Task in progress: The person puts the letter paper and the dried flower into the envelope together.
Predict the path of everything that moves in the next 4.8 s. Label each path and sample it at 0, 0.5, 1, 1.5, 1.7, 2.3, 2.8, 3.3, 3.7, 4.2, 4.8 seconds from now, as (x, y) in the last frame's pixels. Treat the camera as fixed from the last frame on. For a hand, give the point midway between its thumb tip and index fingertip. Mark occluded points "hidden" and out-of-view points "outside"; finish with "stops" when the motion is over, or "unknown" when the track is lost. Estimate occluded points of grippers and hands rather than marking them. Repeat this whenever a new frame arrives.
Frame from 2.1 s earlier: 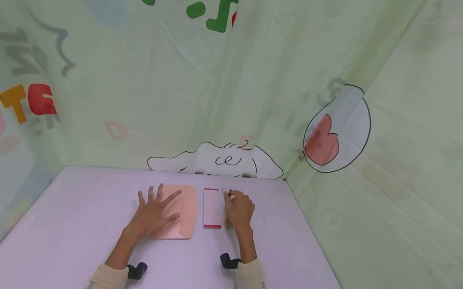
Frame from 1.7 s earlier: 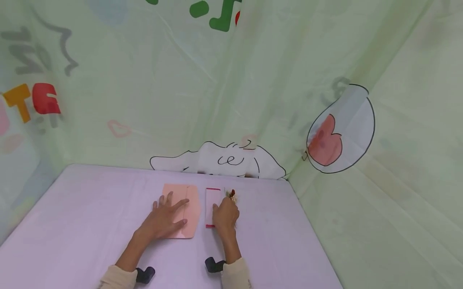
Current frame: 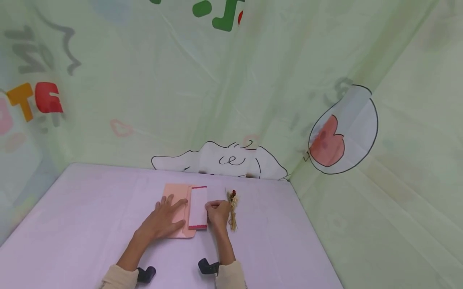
white letter paper with red edges: (198, 208) (193, 208) (191, 208) (189, 208) (188, 209) (187, 209) (186, 210) hidden hidden hidden hidden
right hand: (218, 204) (212, 203) (209, 204) (206, 204) (204, 204) (202, 204) (199, 204) (197, 204) (197, 204) (229, 196) (244, 204)

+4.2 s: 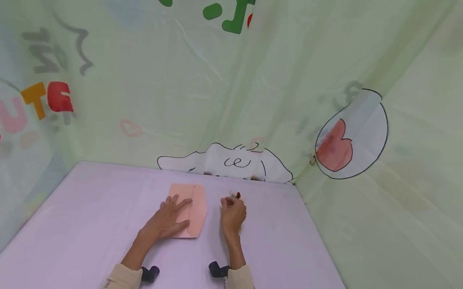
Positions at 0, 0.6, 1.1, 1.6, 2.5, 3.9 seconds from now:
small dried flower bouquet: (238, 206) (238, 209) (237, 209) (236, 207) (226, 206) (198, 208)
right hand: (234, 198) (249, 206) (250, 205) (249, 203) (240, 201) (214, 200)

